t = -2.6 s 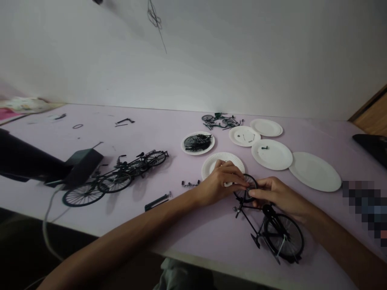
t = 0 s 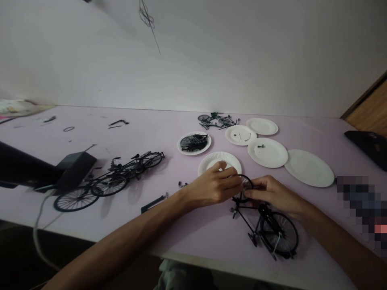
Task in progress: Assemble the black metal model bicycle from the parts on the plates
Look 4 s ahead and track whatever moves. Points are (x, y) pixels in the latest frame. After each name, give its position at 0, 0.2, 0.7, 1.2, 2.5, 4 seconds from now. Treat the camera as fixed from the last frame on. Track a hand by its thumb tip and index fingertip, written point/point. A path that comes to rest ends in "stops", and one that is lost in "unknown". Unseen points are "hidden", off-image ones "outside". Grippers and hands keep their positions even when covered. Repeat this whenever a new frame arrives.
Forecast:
left hand: (238, 186)/(240, 187) (239, 186)/(237, 188) (241, 188)/(243, 189) (242, 195)/(254, 192) (244, 190)/(248, 195) (243, 191)/(247, 191)

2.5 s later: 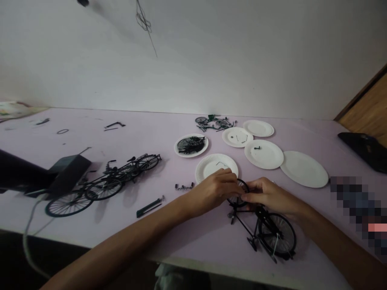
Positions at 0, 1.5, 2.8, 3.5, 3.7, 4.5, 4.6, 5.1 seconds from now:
left hand: (239, 192)/(244, 197) (239, 193)/(243, 193) (237, 192)/(240, 193) (239, 199)/(246, 189) (238, 194)/(246, 188) (241, 198)/(245, 193) (241, 198)/(246, 193) (245, 197)/(246, 192)

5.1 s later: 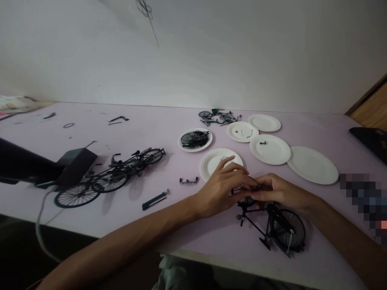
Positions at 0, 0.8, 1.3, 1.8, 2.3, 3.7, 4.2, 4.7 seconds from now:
left hand: (252, 193)/(254, 188) (253, 194)/(251, 187) (248, 187)/(244, 192) (246, 188)/(248, 188) (250, 190)/(248, 194) (225, 163)/(224, 164) (227, 167)/(225, 168) (249, 188)/(251, 186)
right hand: (250, 198)/(244, 197) (249, 196)/(243, 193) (249, 197)/(243, 194) (250, 196)/(243, 192) (252, 200)/(246, 199) (248, 189)/(247, 190) (249, 186)/(248, 187) (248, 192)/(243, 188)

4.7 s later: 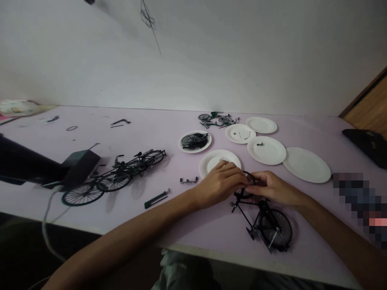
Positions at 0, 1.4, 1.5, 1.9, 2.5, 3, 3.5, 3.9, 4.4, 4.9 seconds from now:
black metal model bicycle: (262, 212) (268, 216) (266, 215) (266, 213) (270, 218) (266, 207) stops
left hand: (245, 186)/(247, 184) (245, 193)/(246, 195) (246, 195)/(247, 193) (247, 191)/(246, 188) (248, 203)/(247, 203) (208, 150)/(210, 150) (216, 149)/(224, 152) (200, 131)/(216, 139) (217, 147)/(215, 149) (204, 137)/(200, 144)
right hand: (244, 189)/(240, 186) (247, 200)/(238, 186) (246, 196)/(237, 183) (247, 196)/(237, 180) (249, 208)/(237, 190) (250, 184)/(246, 173) (252, 179)/(249, 166) (251, 180)/(250, 168) (250, 180)/(246, 167) (249, 179)/(247, 163)

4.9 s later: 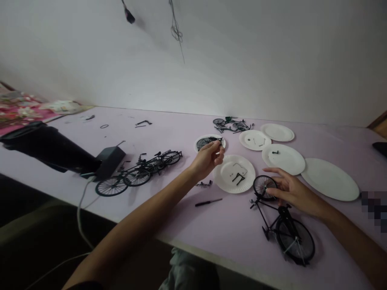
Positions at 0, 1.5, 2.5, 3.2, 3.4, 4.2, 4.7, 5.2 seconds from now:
left hand: (220, 142)/(217, 148) (241, 169)/(244, 166) (228, 163)/(231, 163) (235, 177)/(238, 176) (237, 178)/(240, 178) (238, 175)/(237, 174) (236, 174)/(238, 175) (227, 163)/(230, 162)
right hand: (264, 188)/(261, 171) (264, 187)/(261, 174) (265, 187)/(261, 174) (265, 185)/(261, 172) (268, 180)/(262, 172) (267, 193)/(261, 177) (268, 195)/(262, 177) (269, 194)/(265, 179)

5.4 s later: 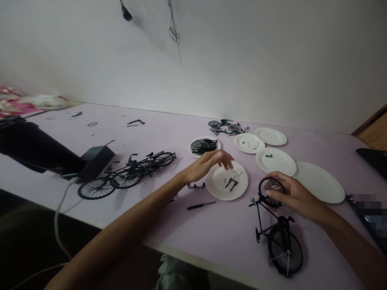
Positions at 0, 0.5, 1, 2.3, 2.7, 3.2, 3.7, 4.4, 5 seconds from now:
black metal model bicycle: (278, 225) (260, 185) (254, 185) (274, 184) (271, 189) (272, 187) (275, 197) (266, 198) (264, 201)
left hand: (223, 153)/(233, 163) (248, 188)/(246, 190) (245, 181)/(247, 182) (233, 182)/(233, 183) (233, 182)/(234, 185) (228, 180)/(233, 183) (234, 180)/(242, 178) (241, 177)/(243, 177) (241, 177)/(243, 179)
right hand: (266, 189)/(264, 180) (276, 169)/(281, 166) (274, 185)/(282, 172) (269, 185)/(273, 167) (267, 190)/(269, 183) (265, 187)/(271, 164) (267, 183)/(268, 175) (264, 181)/(266, 173) (259, 184)/(261, 176)

